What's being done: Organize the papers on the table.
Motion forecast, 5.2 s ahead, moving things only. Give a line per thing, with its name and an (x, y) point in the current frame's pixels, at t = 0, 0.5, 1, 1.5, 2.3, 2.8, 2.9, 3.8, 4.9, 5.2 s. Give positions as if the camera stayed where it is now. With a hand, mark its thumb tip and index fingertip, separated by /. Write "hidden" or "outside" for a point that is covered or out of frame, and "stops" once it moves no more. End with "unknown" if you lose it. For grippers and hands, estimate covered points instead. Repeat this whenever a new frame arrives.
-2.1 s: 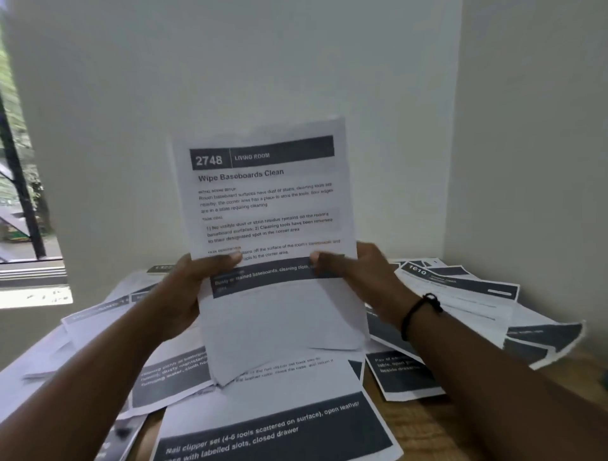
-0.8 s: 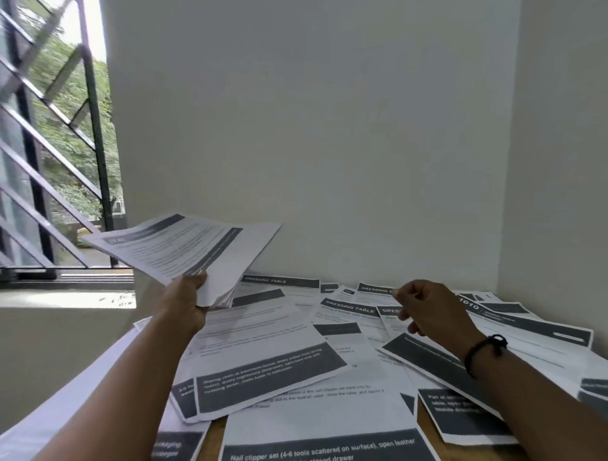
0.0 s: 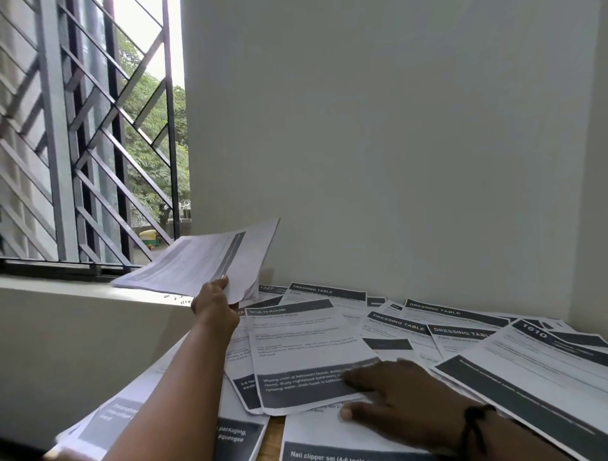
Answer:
stack of printed papers: (207, 263) (194, 246) (269, 262) (303, 299) (403, 292) (401, 279) (400, 266) (605, 203) outside outside
Multi-Room sheet: (309, 352) (319, 364) (422, 234) (374, 285) (400, 288) (398, 275) (399, 262) outside outside outside
sheet numbered 1610: (537, 380) (537, 380) (537, 380) (537, 380) (537, 380) (537, 380) (537, 380) (537, 380) (533, 368) (537, 369)
left hand: (229, 277)/(223, 277) (220, 260)/(216, 262) (268, 289)/(266, 279) (306, 293)/(313, 297) (358, 298)/(361, 300) (360, 315)/(361, 308) (361, 302)/(362, 300) (514, 301)/(504, 311) outside outside
right hand: (343, 398)/(348, 392) (344, 399)/(371, 346) (489, 281)/(489, 280) (430, 320)/(427, 318) (431, 300)/(430, 290) (410, 314)/(413, 315) (423, 296)/(427, 295) outside outside outside

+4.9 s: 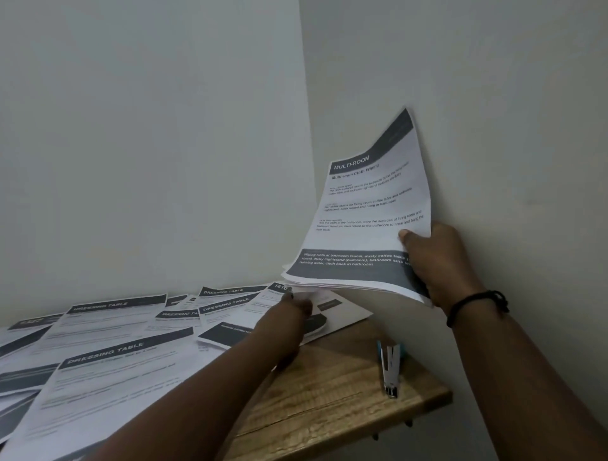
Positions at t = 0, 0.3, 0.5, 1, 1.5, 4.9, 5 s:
stack of printed papers: (366, 223) (363, 221) (360, 222) (372, 249) (386, 307) (372, 269) (389, 288)
Multi-Room sheet: (366, 219) (363, 216) (360, 218) (371, 244) (386, 302) (372, 265) (389, 284)
sheet numbered 1610: (252, 318) (259, 318) (259, 319) (257, 319) (261, 298) (253, 320) (251, 318)
left hand: (310, 330)/(314, 306) (350, 329)/(325, 318) (355, 322)/(328, 305) (329, 308)/(320, 293) (268, 286)/(257, 295) (308, 307)/(307, 306) (308, 306)/(306, 302)
right hand: (403, 230)/(400, 229) (401, 230)/(397, 229) (398, 233)/(394, 234) (405, 250)/(399, 247) (423, 288)/(418, 289) (419, 275)/(410, 277) (433, 279)/(424, 284)

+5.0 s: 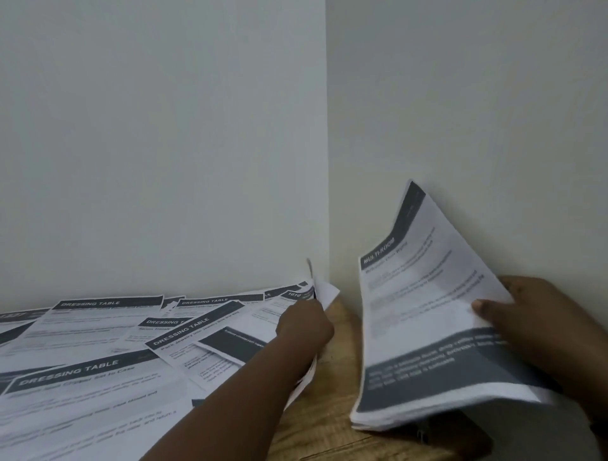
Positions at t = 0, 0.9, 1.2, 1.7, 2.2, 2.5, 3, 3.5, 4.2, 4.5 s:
stack of printed papers: (432, 314) (345, 339) (352, 341) (340, 360) stops
Multi-Room sheet: (432, 309) (345, 335) (352, 336) (339, 356) stops
sheet numbered 1610: (257, 331) (263, 340) (281, 347) (301, 346) (243, 338) stops
Dressing Table nail clipper sheet: (90, 409) (90, 409) (90, 409) (90, 409) (90, 409) outside outside outside (71, 342) (72, 352)
Dressing Table jewelry box sheet: (195, 350) (195, 350) (195, 350) (195, 350) (195, 350) (195, 350) (195, 350) (177, 377) (201, 372) (221, 344)
left hand: (318, 319)/(315, 314) (285, 298)/(277, 302) (312, 321)/(300, 319) (340, 329)/(309, 311) (32, 413)/outside (1, 427)/outside outside outside (12, 310)/(22, 312) (27, 316)/(39, 317)
right hand: (474, 304)/(465, 310) (359, 311)/(374, 315) (375, 309)/(380, 315) (345, 272)/(336, 265) outside/(104, 420) outside outside/(70, 438) (138, 373)/(183, 355) (182, 299)/(186, 314) (209, 271)/(207, 279)

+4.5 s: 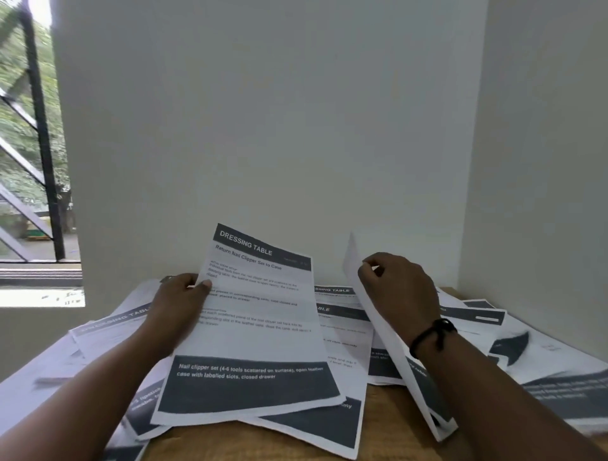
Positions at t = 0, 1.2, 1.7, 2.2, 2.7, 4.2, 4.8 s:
Dressing Table nail clipper sheet: (255, 323) (177, 364) hidden hidden hidden hidden hidden
Dressing Table jewelry box sheet: (394, 342) (259, 311) (255, 299) (220, 281) (187, 265) (190, 418) hidden
Dressing Table serum bottle sheet: (328, 390) (328, 390) (328, 390) (265, 358) (307, 276) (222, 345) (276, 328)
left hand: (210, 282)/(216, 284) (186, 243)/(190, 244) (214, 274)/(213, 266) unknown
right hand: (369, 259)/(363, 267) (309, 282)/(323, 275) (322, 275)/(331, 303) (226, 426)/(264, 384) (359, 243)/(347, 241) (196, 404)/(198, 385) (326, 319)/(317, 312)

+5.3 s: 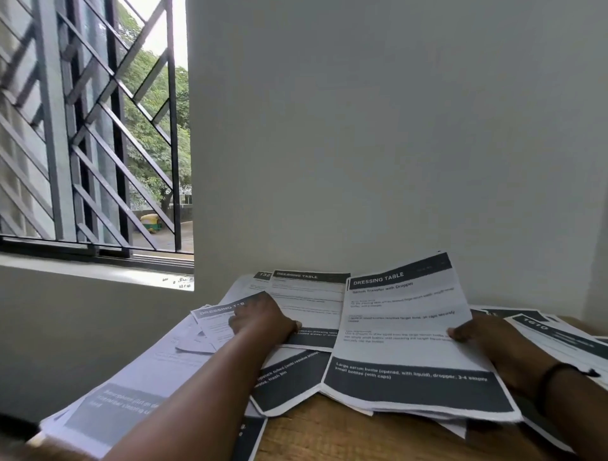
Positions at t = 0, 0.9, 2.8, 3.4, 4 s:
Dressing Table serum bottle sheet: (409, 337) (395, 346) (392, 320) (434, 285) hidden
Dressing Table velvet pouch sheet: (304, 309) (308, 306) (348, 278) (374, 302) (394, 332)
Dressing Table lipstick sheet: (261, 356) (261, 356) (261, 356) (261, 356) (258, 338)
left hand: (298, 326)/(262, 304) (278, 323)/(265, 314) (304, 262)/(314, 252) (338, 317)/(319, 301) (322, 299)/(300, 299)
right hand: (449, 337)/(445, 331) (447, 351)/(442, 347) (413, 326)/(408, 318) (425, 326)/(419, 320) (429, 327)/(422, 315)

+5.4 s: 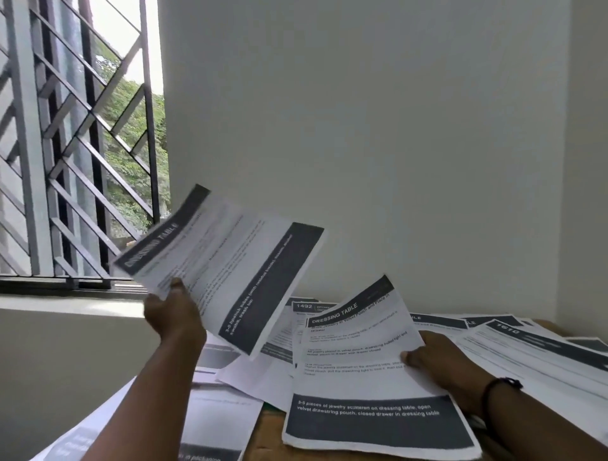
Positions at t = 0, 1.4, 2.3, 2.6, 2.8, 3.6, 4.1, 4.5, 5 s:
sheet numbered 1610: (541, 371) (541, 371) (541, 371) (541, 371) (541, 371) (541, 371) (541, 371) (544, 383) (485, 404)
Dressing Table velvet pouch sheet: (371, 375) (343, 404) hidden hidden hidden hidden hidden hidden hidden
Dressing Table lipstick sheet: (223, 266) (335, 327) (275, 304) (278, 304) (278, 302) (269, 399) (267, 378) (272, 367) (272, 365)
Dressing Table eyebrow pencil sheet: hidden hidden (403, 351) (407, 345) (386, 329) (335, 351) (316, 327) (285, 311) (278, 308)
left hand: (178, 278)/(172, 282) (292, 324)/(296, 304) (250, 302)/(237, 291) (254, 303)/(242, 291) (254, 302)/(245, 289) (288, 300)/(308, 324) (277, 310)/(275, 298) (261, 301)/(252, 289) (258, 298)/(247, 289)
right hand: (402, 356)/(397, 345) (402, 303)/(386, 326) (348, 391)/(384, 387) (356, 369)/(370, 381) (403, 313)/(399, 323) (303, 400)/(302, 395) (384, 351)/(397, 339) (370, 394)/(401, 392) (318, 437)/(321, 427)

